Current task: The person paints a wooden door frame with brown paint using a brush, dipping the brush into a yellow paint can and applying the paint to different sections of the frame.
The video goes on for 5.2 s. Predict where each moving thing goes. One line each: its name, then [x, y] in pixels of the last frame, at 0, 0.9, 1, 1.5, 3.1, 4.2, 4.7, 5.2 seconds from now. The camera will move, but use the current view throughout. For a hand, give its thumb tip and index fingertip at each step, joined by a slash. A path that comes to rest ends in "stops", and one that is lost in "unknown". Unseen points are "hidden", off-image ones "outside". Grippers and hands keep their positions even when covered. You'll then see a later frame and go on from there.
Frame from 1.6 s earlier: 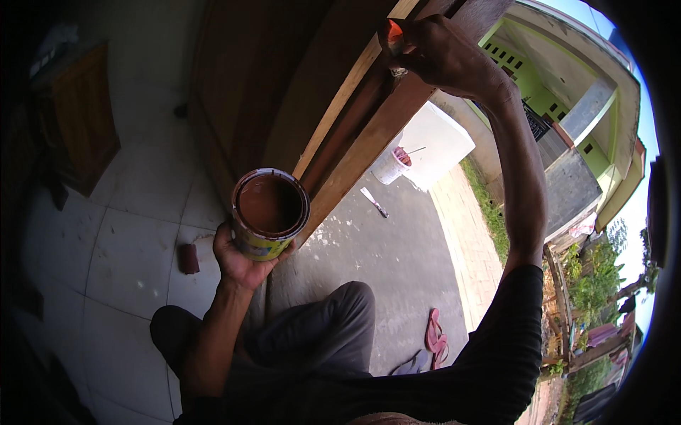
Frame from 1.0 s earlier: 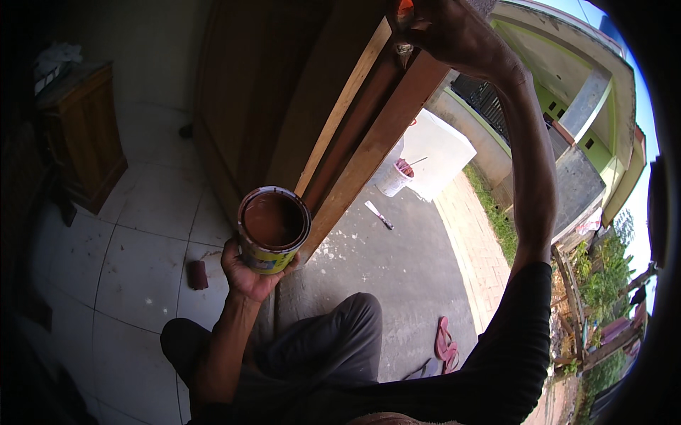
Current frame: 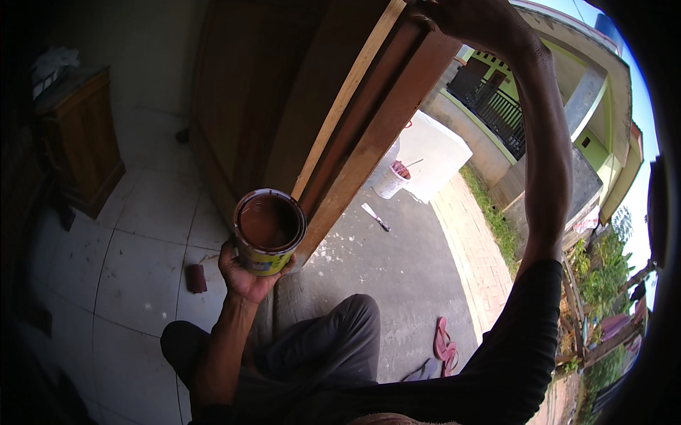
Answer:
yellow can of brown paint: [268, 233] [253, 232] [251, 234] [256, 236] [248, 218] [237, 208] [234, 207] [228, 210]
paintbrush with orange-tipped handle: [382, 65] [372, 152] [327, 174] [313, 180] [329, 151] [317, 157] [320, 147] [323, 146]
left hand: [224, 235]/[260, 218] [216, 235]/[258, 214] [217, 234]/[261, 216] [220, 234]/[255, 218] [201, 232]/[236, 213] [193, 225]/[230, 205] [191, 224]/[229, 204] [184, 227]/[223, 207]
right hand: [404, 2]/outside [346, 160]/[360, 137] [309, 186]/[321, 163] [298, 193]/[309, 173] [322, 157]/[321, 150] [315, 153]/[316, 151] [319, 146]/[321, 143] [319, 148]/[322, 144]

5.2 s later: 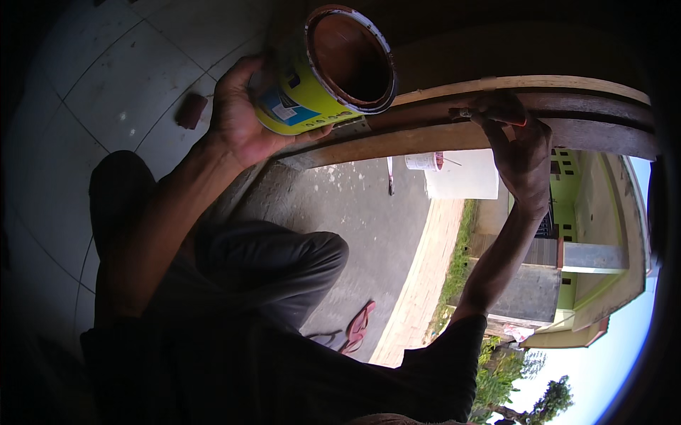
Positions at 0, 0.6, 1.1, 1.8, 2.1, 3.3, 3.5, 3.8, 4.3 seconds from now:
yellow can of brown paint: [327, 72] [316, 75] [295, 86] [297, 87] [301, 92] [304, 103] [307, 107] [308, 104] [307, 95]
paintbrush with orange-tipped handle: [485, 117] [559, 113] [525, 103] [432, 88] [454, 84] [459, 160] [485, 172] [534, 164] [451, 165]
left hand: [263, 49]/[318, 65] [250, 50]/[306, 64] [253, 65]/[315, 79] [266, 56]/[324, 78] [267, 62]/[320, 80] [269, 72]/[319, 93] [275, 76]/[325, 98] [270, 73]/[326, 94] [271, 70]/[328, 90]
right hand: [481, 114]/[486, 114] [552, 109]/[551, 100] [634, 132]/[643, 143] [410, 84]/[435, 86] [434, 80]/[456, 81] [461, 152]/[467, 155] [495, 170]/[498, 175] [533, 154]/[544, 163] [449, 160]/[462, 160]

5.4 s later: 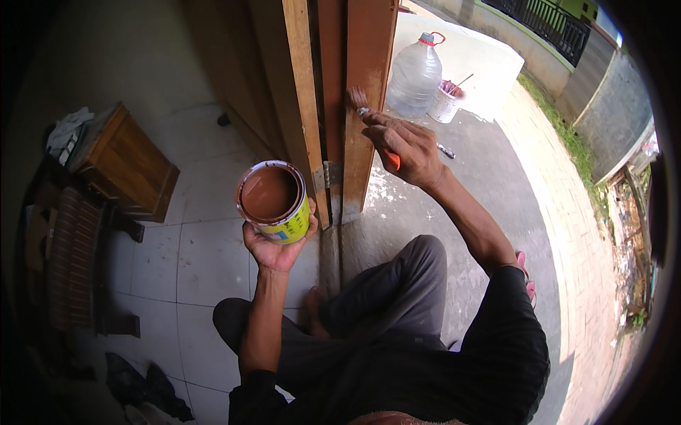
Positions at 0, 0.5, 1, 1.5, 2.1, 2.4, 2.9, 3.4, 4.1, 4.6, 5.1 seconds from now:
yellow can of brown paint: [273, 202] [271, 200] [270, 198] [269, 198] [286, 199] [296, 198] [295, 196] [276, 207] [282, 200] stops
paintbrush with orange-tipped handle: [375, 129] [424, 8] [390, 1] [372, 55] [347, 152] [322, 174] [345, 128] [309, 143] [342, 161] [419, 94] [374, 169]
left hand: [245, 216]/[281, 183] [246, 217]/[279, 182] [244, 214]/[277, 178] [244, 217]/[277, 179] [249, 207]/[286, 179] [253, 211]/[288, 184] stops
right hand: [374, 138]/[372, 130] [395, 7]/outside [376, 14]/[379, 3] [370, 57]/[372, 46] [333, 156]/[339, 143] [309, 181]/[315, 157] [333, 132]/[337, 109] [307, 175]/[307, 142] [332, 177]/[340, 158] [401, 92]/[410, 83] [376, 175]/[373, 165]

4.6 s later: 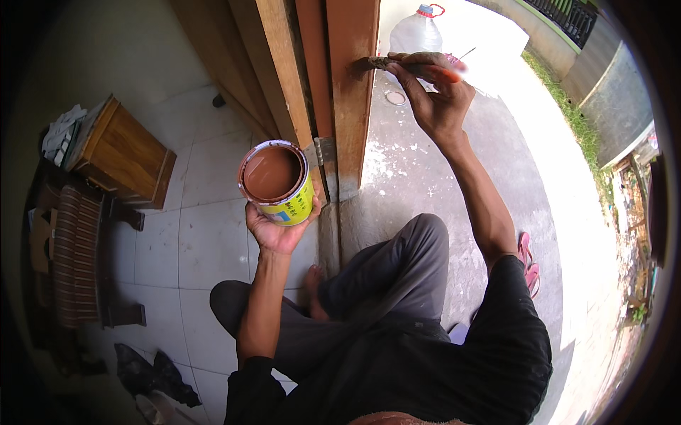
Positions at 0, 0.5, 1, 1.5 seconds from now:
paintbrush with orange-tipped handle: [410, 68] [366, 147] [370, 106] [372, 99]
right hand: [390, 67]/[399, 56] [369, 154]/[365, 144] [370, 121]/[368, 110] [364, 109]/[366, 103]

